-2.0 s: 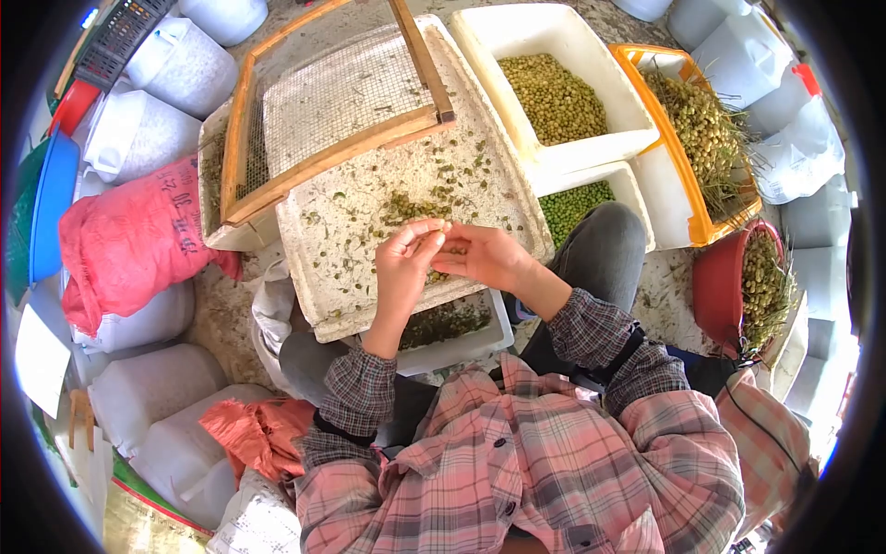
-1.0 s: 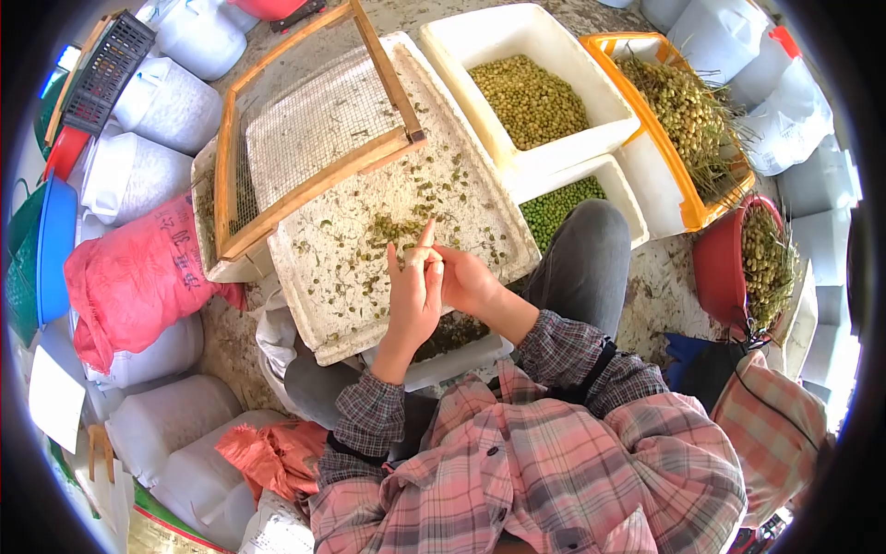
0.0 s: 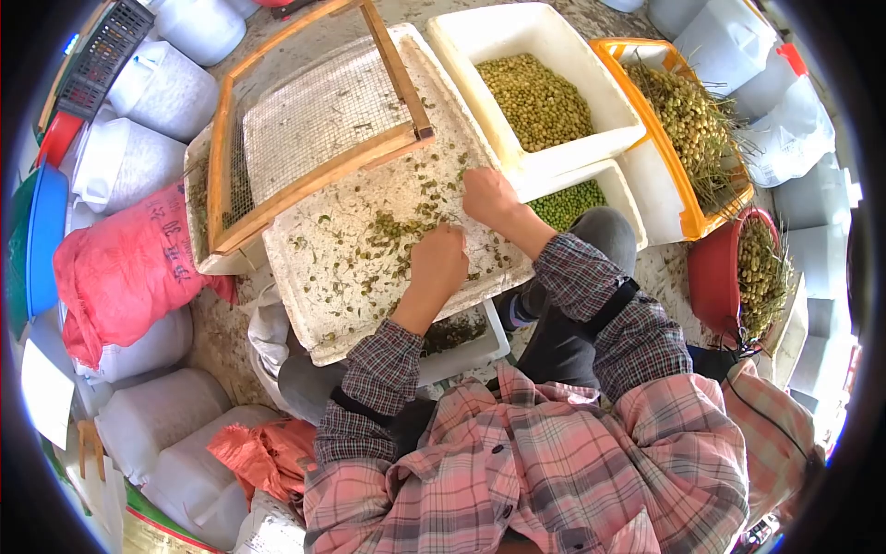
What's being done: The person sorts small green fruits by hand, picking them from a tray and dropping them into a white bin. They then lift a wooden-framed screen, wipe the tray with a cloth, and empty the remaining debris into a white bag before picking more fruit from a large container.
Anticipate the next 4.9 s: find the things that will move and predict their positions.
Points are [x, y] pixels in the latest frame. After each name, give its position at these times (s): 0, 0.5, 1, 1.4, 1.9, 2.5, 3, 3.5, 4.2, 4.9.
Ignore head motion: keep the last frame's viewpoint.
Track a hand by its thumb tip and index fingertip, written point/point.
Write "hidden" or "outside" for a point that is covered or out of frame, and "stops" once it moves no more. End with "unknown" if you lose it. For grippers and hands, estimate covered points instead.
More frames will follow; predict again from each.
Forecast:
handful of small green fruits: hidden hidden [471, 243] [461, 243] [445, 285] [460, 261] [465, 258] [485, 248] [479, 224] [473, 202]
left hand: [460, 252]/[457, 246] [430, 236]/[430, 230] [441, 274]/[439, 271] [403, 283]/[401, 281] [407, 281]/[421, 279] [418, 246]/[421, 242] [415, 247]/[418, 234] [448, 274]/[450, 272] [450, 274]/[454, 270] [410, 244]/[412, 242]
right hand: [474, 196]/[474, 196] [448, 214]/[438, 221] [456, 254]/[459, 249] [453, 254]/[457, 250] [434, 275]/[429, 277] [453, 245]/[445, 253] [458, 237]/[448, 248] [481, 225]/[469, 235] [467, 211]/[464, 202] [460, 213]/[464, 212]

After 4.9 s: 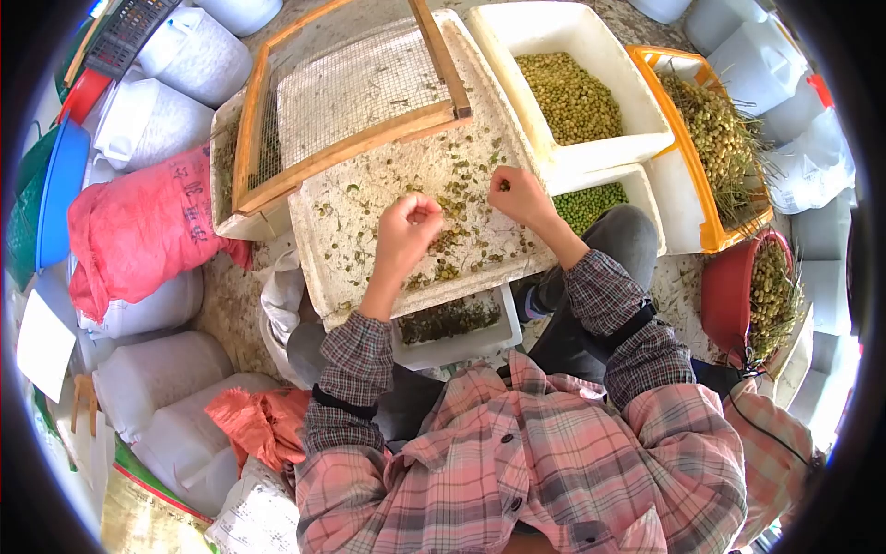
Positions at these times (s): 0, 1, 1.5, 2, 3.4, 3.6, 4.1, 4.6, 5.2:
handful of small green fruits: [504, 186] [480, 202] [485, 213] [468, 233] [491, 253] [482, 248] [476, 258] [504, 204] [488, 205]
left hand: [440, 218]/[441, 216] [414, 234]/[417, 227] [428, 241]/[435, 237] [449, 222]/[444, 220] [429, 234]/[428, 231] [438, 230]/[436, 227] [448, 253]/[448, 251] [428, 235]/[431, 225] [425, 216]/[442, 211]
right hand: [491, 194]/[494, 194] [476, 209]/[477, 209] [475, 202]/[474, 205] [465, 211]/[455, 221] [476, 235]/[475, 243] [463, 236]/[469, 246] [461, 246]/[460, 257] [505, 187]/[494, 188] [483, 179]/[472, 189]

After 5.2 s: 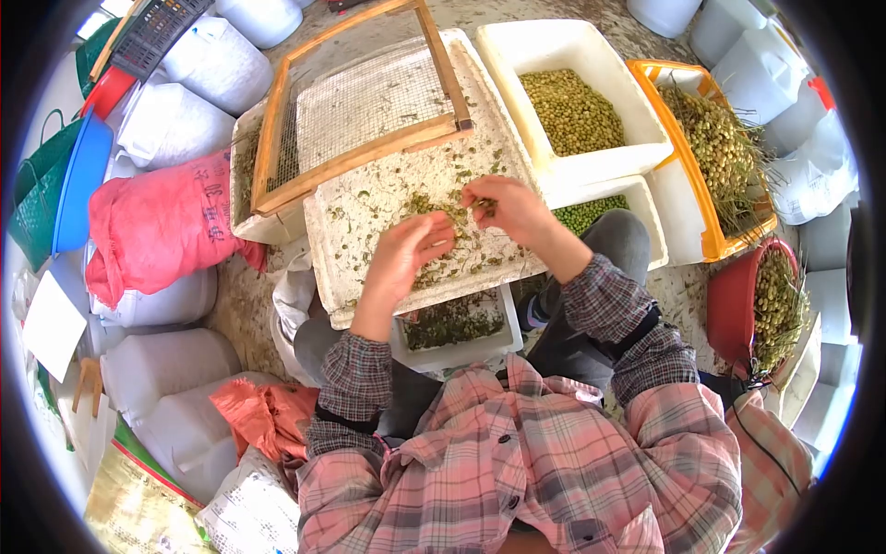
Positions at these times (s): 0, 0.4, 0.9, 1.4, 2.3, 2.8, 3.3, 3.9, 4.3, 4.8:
brown cloth: hidden hidden [294, 485] [312, 491] [408, 406] [386, 361] [425, 381] [380, 400] [382, 387] [285, 507]
left hand: [425, 215]/[442, 212] [379, 256]/[383, 249] [287, 366]/[269, 352] [305, 478]/[289, 482] [364, 329]/[357, 269] [367, 339]/[365, 299] [364, 309]/[408, 279] [342, 324]/[390, 286] [381, 327]/[392, 284] [268, 480]/[279, 472]
right hand: [478, 183]/[469, 192] [672, 156]/[660, 156] [618, 167]/[617, 144] [415, 290]/[401, 274] [394, 313]/[382, 292] [379, 359]/[361, 311] [420, 279]/[403, 297] [404, 359]/[396, 317] [398, 426]/[396, 326] [408, 411]/[385, 377]

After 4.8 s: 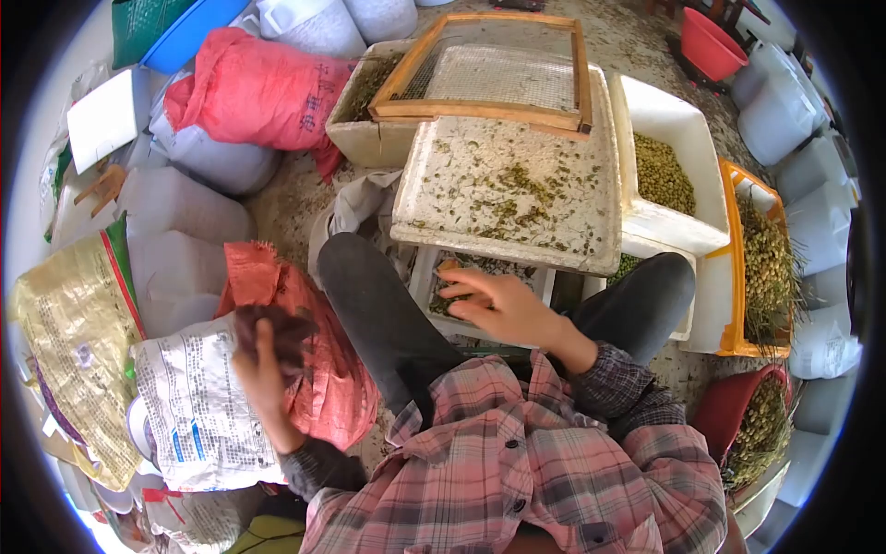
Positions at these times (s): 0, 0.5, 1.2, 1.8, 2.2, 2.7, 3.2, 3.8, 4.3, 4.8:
small white foam box: [478, 298] [478, 291] [476, 293] [466, 297] [463, 305] [473, 294] [477, 296] [429, 330] [320, 117] [266, 162]
small silver and yellow packet: [448, 266] [448, 266] [437, 267] [420, 268] [373, 230] [425, 221] [424, 193] [264, 192] [284, 217] [301, 236]
grey-white open sack: [363, 215] [363, 215] [363, 215] [363, 215] [363, 215] [363, 215] [363, 215] [363, 215] [372, 225] [337, 209]
left hand: [261, 318]/[274, 322] [298, 314]/[290, 302] [453, 297]/[443, 286] [421, 265]/[431, 251] [355, 219]/[383, 216] [422, 201]/[435, 206] [424, 176]/[436, 183] [261, 167]/[274, 166] [346, 269]/[351, 254] [300, 215]/[305, 204]
right hand: [456, 312]/[447, 274] [476, 345]/[483, 327] [477, 332]/[471, 316] [465, 331]/[456, 303] [475, 307]/[465, 280] [486, 278]/[482, 259] [489, 300]/[482, 276] [505, 364]/[475, 295] [332, 136]/[315, 141] [255, 176]/[259, 181]

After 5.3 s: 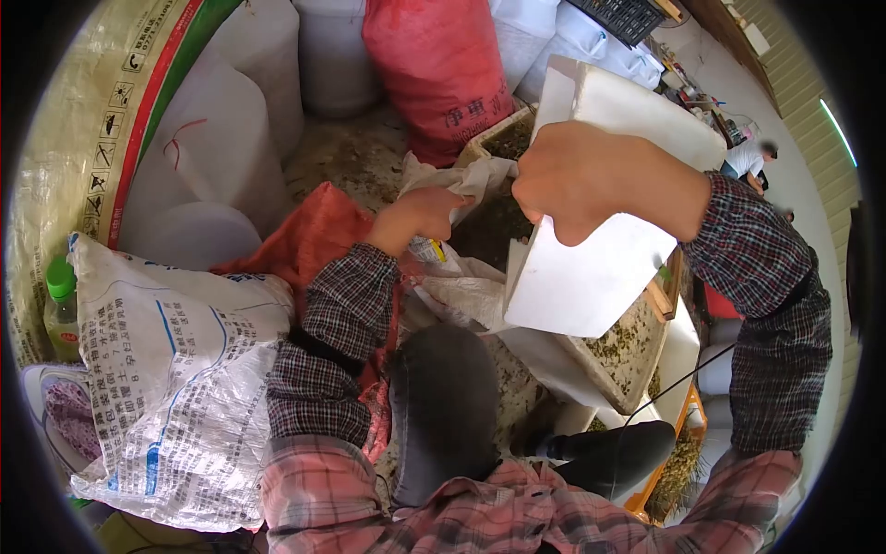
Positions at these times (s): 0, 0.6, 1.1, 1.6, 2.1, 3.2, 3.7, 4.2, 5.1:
wooden-framed mesh screen: [664, 291] [664, 291] [664, 291] [664, 291] [664, 291] [664, 291] [664, 291] [664, 291] [677, 233]
small white foam box: [602, 208] [613, 196] [607, 229] [579, 381] [518, 394] [515, 404] [513, 390] [508, 387] [519, 394]
small silver and yellow packet: [432, 252] [428, 253] [376, 246] [427, 178] [475, 210] [244, 417] [283, 370] [341, 430] [343, 418]
grey-white open sack: [464, 242] [461, 237] [414, 228] [443, 254] stops
left hand: [440, 236]/[474, 201] [438, 236]/[476, 197] [378, 219]/[384, 205] [440, 148]/[448, 166] [504, 200]/[503, 205] [315, 494]/[268, 505] [352, 423]/[329, 394] [486, 417]/[486, 389] [582, 325]/[542, 325]
right hand: [576, 213]/[559, 210] [576, 223]/[568, 210] [662, 305]/[662, 275] [663, 420]/[655, 410] [537, 410]/[547, 398] [547, 425]/[547, 412] [518, 449]/[521, 437] [488, 449]/[497, 432] [668, 288]/[659, 298]

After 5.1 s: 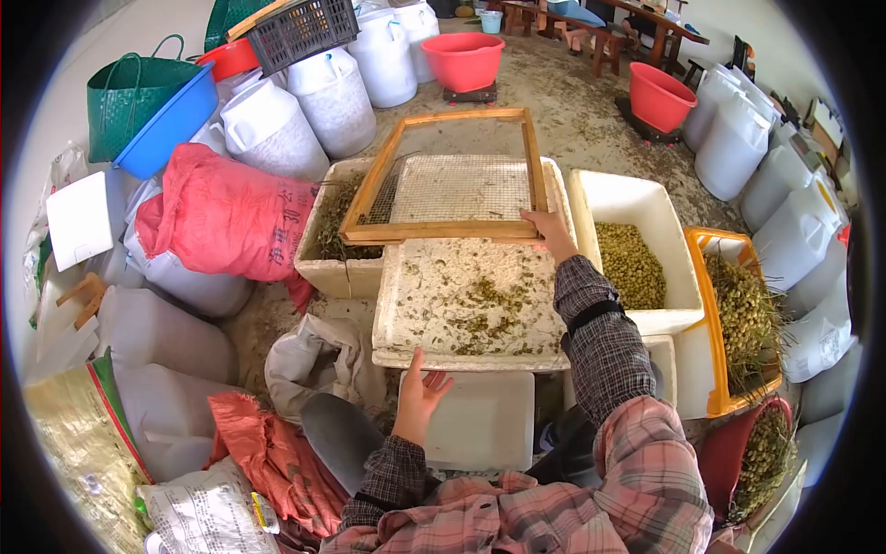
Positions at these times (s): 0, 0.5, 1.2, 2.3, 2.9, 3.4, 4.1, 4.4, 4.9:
wooden-framed mesh screen: [451, 173] [473, 191] [484, 257] [478, 257] [477, 262] [471, 254] stops
dirty foam box of stems and fruit: [343, 224] [343, 224] [343, 224] [343, 224] [343, 224] [343, 224] [351, 223] [350, 242] [350, 263]
left hand: [422, 352]/[419, 364] [421, 352]/[421, 357] [364, 365]/[393, 361] [369, 342]/[366, 336] [374, 338]/[370, 326] [322, 335]/[291, 321] [369, 272]/[366, 264] [368, 302]/[363, 292] [338, 268]/[311, 267]
right hand: [523, 210]/[531, 224] [558, 257]/[560, 252] [578, 346]/[585, 347] [619, 327]/[637, 312] [711, 378]/[725, 369] [718, 374]/[722, 370] [674, 326]/[685, 298] [638, 300]/[642, 271] [610, 302]/[611, 274]

